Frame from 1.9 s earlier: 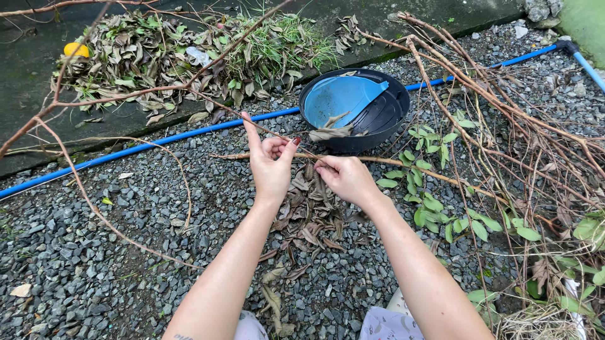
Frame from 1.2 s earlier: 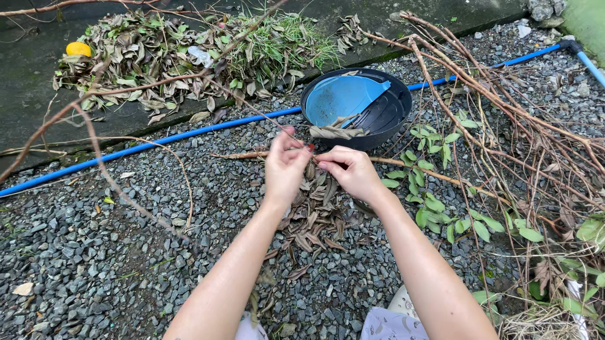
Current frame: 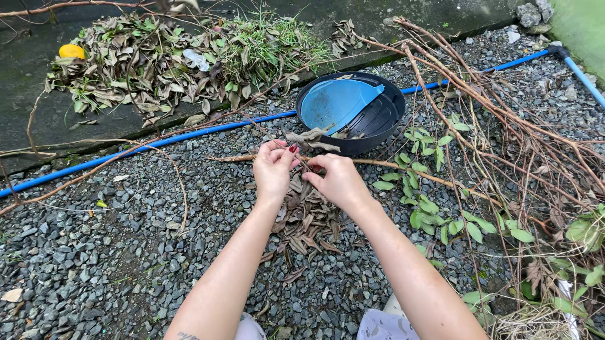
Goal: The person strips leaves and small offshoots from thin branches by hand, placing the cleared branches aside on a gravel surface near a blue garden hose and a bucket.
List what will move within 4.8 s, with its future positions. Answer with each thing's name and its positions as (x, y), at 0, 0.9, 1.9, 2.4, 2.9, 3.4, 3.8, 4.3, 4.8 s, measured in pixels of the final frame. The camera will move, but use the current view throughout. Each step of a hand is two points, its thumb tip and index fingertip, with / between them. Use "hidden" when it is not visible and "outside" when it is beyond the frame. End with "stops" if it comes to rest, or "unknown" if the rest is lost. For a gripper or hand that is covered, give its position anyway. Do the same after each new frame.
thin forked brown branch: (222, 116) (221, 119) (220, 118) (215, 126) (207, 135) (204, 150) (228, 139) (222, 140) (215, 135)
left hand: (290, 147)/(285, 144) (297, 147)/(292, 143) (285, 143)/(279, 137) (306, 157)/(319, 158) (296, 156)/(305, 153) (307, 168)/(315, 163) (293, 163)/(300, 158) (316, 167)/(322, 164) (304, 159)/(309, 157)
right hand: (303, 176)/(309, 163) (310, 168)/(311, 158) (317, 172)/(316, 171) (309, 170)/(307, 164) (304, 172)/(309, 167) (310, 177)/(313, 172) (325, 208)/(329, 183) (326, 180)/(324, 175) (318, 184)/(305, 168)

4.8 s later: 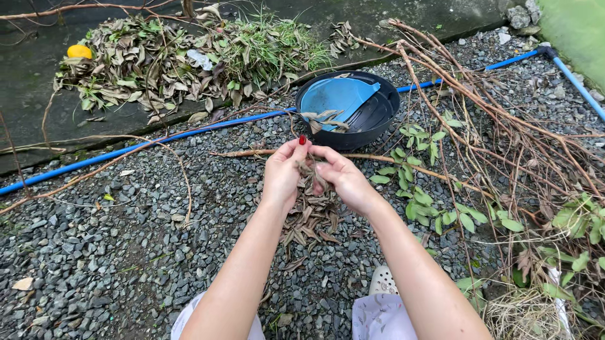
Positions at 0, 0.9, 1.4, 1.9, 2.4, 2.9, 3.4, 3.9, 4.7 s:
thin forked brown branch: (222, 120) (223, 119) (223, 119) (221, 119) (223, 119) (223, 117) (223, 118) (217, 124) (235, 133)
left hand: (304, 143)/(309, 142) (283, 134)/(295, 144) (287, 136)/(293, 144) (285, 139)/(294, 148) (278, 134)/(285, 140) (277, 132)/(283, 138) (280, 132)/(289, 138) (287, 146)/(294, 153) (302, 150)/(307, 142)
right hand: (318, 166)/(306, 152) (323, 153)/(319, 167) (313, 158)/(311, 166) (318, 156)/(314, 166) (310, 157)/(305, 164) (303, 158)/(299, 169) (321, 155)/(317, 164) (331, 136)/(349, 120) (326, 155)/(321, 142)

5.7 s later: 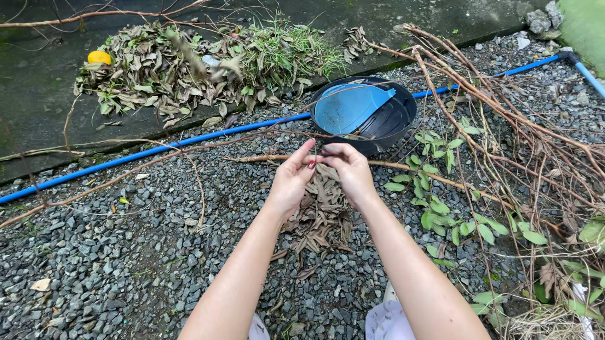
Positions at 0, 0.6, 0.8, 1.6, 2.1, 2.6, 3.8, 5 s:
thin forked brown branch: (236, 141) (232, 143) (233, 144) (232, 144) (233, 145) (231, 144) (224, 148) (229, 145)
left hand: (315, 167)/(312, 141) (304, 161)/(306, 138) (293, 158)/(305, 148) (321, 168)/(317, 162) (315, 170)/(319, 163) (307, 164)/(310, 162) (308, 182)/(315, 177) (309, 172)/(315, 173)
right hand: (332, 153)/(329, 148) (315, 165)/(315, 149) (322, 168)/(314, 156) (325, 163)/(317, 152) (333, 171)/(312, 154) (324, 163)/(315, 151) (321, 169)/(311, 169) (319, 159)/(315, 152)

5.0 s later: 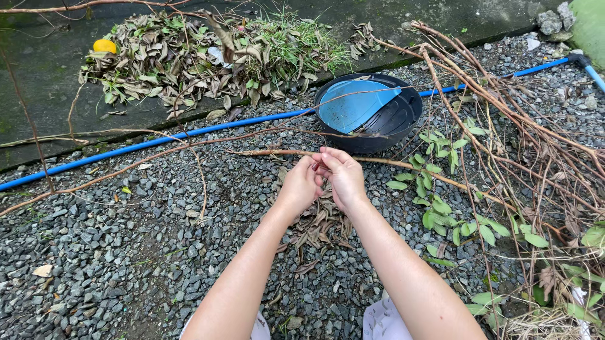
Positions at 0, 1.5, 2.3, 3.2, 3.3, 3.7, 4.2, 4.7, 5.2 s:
thin forked brown branch: (236, 138) (232, 155) (230, 156) (224, 161) (224, 163) (225, 153) (230, 155) stops
left hand: (315, 168)/(321, 169) (301, 158)/(293, 145) (270, 140)/(283, 140) (305, 149)/(312, 146) (303, 149)/(311, 148) (284, 145)/(297, 152) (299, 148)/(305, 147) (319, 163)/(323, 169) (316, 175)/(314, 181)
right hand: (325, 155)/(322, 148) (362, 158)/(356, 157) (348, 163)/(343, 183) (324, 151)/(325, 143) (324, 151)/(325, 143) (331, 152)/(333, 143) (310, 169)/(308, 153) (336, 170)/(319, 160) (328, 174)/(314, 167)

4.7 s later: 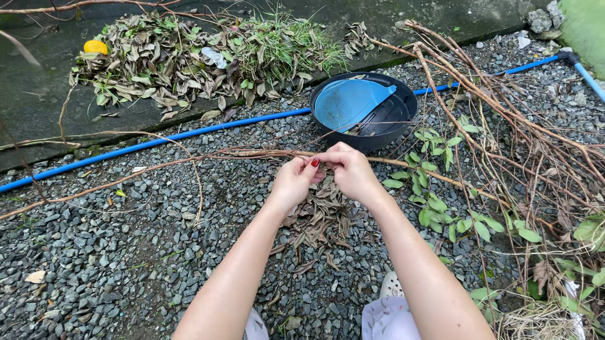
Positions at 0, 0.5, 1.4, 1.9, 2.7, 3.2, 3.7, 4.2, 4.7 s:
thin forked brown branch: (227, 154) (226, 154) (223, 153) (217, 152) (232, 174) (237, 196) (247, 213) (248, 206) (236, 221)
left hand: (316, 161)/(319, 166) (313, 172)/(310, 179) (300, 160)/(300, 163) (272, 152)/(278, 141) (277, 166)/(277, 166) (297, 162)/(296, 169) (299, 164)/(296, 170) (283, 155)/(283, 165) (262, 152)/(271, 156)
right hand: (333, 167)/(315, 158) (325, 171)/(311, 164) (325, 175)/(326, 166) (335, 162)/(338, 160) (334, 151)/(338, 155) (327, 154)/(327, 143) (306, 174)/(309, 173) (294, 173)/(300, 177) (294, 164)/(299, 174)

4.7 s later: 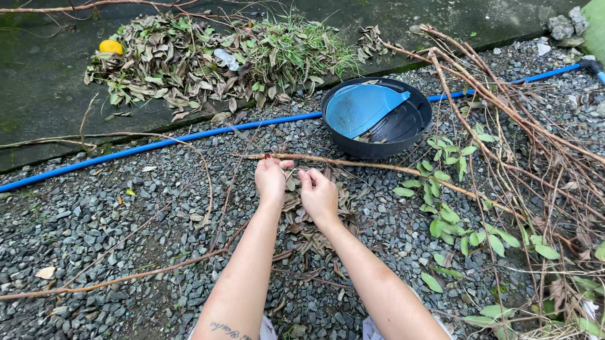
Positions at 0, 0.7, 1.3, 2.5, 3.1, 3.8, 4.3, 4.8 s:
thin forked brown branch: (241, 229) (225, 223) (267, 215) (320, 210) (336, 158) (332, 176) (347, 159) (361, 145)
left hand: (270, 158)/(278, 162) (238, 167)/(241, 165) (306, 156)/(308, 165) (391, 149)/(393, 153) (330, 123)/(336, 120) (334, 180)/(338, 180) (344, 163)/(346, 170) (359, 141)/(360, 150)
right hand: (302, 173)/(306, 182) (353, 147)/(347, 144) (400, 139)/(398, 134) (404, 153)/(397, 157) (386, 152)/(380, 145) (381, 138)/(376, 132) (339, 180)/(337, 188) (357, 173)/(356, 172)

